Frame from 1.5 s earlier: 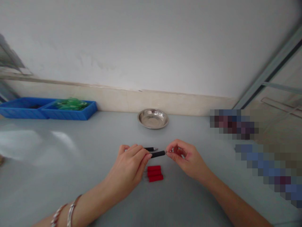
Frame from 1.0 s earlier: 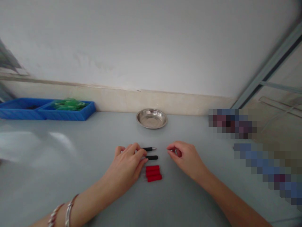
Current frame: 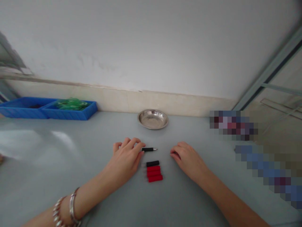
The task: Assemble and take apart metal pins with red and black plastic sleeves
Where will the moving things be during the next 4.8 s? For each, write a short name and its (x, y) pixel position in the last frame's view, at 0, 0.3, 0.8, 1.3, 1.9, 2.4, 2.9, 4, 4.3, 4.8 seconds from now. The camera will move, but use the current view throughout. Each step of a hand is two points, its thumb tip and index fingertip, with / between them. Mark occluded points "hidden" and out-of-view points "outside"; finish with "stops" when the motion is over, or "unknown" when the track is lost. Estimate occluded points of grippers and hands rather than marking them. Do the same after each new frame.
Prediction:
pin with black sleeve: (148, 149) (148, 149) (147, 149) (147, 152) (153, 149) (157, 156) (157, 155) (157, 154) (156, 153) (155, 151)
small silver metal tip: (155, 149) (155, 149) (155, 149) (155, 152) (161, 148) (166, 154) (165, 153) (165, 152) (165, 151) (167, 149)
left hand: (141, 151)/(146, 149) (141, 152)/(145, 151) (140, 150)/(144, 147) (140, 153)/(143, 150) (145, 152)/(147, 152) (149, 158)/(152, 159) (149, 156)/(152, 156) (148, 156)/(151, 156) stops
right hand: (173, 154)/(171, 157) (174, 153)/(171, 154) (174, 152)/(170, 152) (173, 153)/(169, 152) (165, 151)/(162, 152) (164, 153)/(168, 162) (165, 151)/(168, 161) (164, 149)/(166, 160) (164, 152)/(164, 155) (165, 152)/(164, 151)

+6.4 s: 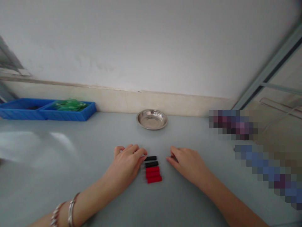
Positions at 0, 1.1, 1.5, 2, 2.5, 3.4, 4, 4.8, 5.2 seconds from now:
pin with red sleeve: (154, 180) (155, 183) (156, 185) (156, 188) (156, 169) (154, 164) stops
left hand: (143, 156)/(146, 157) (157, 188)/(157, 188) (156, 191)/(155, 190) (155, 190)/(153, 189) (156, 172)/(155, 174) (154, 167)/(154, 170) stops
right hand: (170, 158)/(172, 157) (170, 157)/(171, 158) (170, 158)/(172, 158) (170, 158)/(172, 158) (162, 161)/(164, 163) (162, 164)/(163, 162) (160, 166)/(160, 164) (159, 165)/(160, 164) (160, 163)/(164, 170)

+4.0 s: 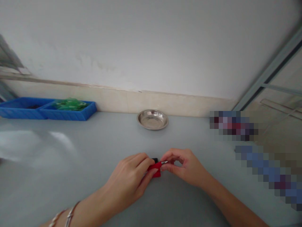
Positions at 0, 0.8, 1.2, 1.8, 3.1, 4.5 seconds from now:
right hand: (161, 167)/(160, 165) (160, 166)/(160, 165) (160, 164)/(165, 171) (160, 164)/(163, 169) (160, 167)/(161, 166) (165, 156)/(166, 161)

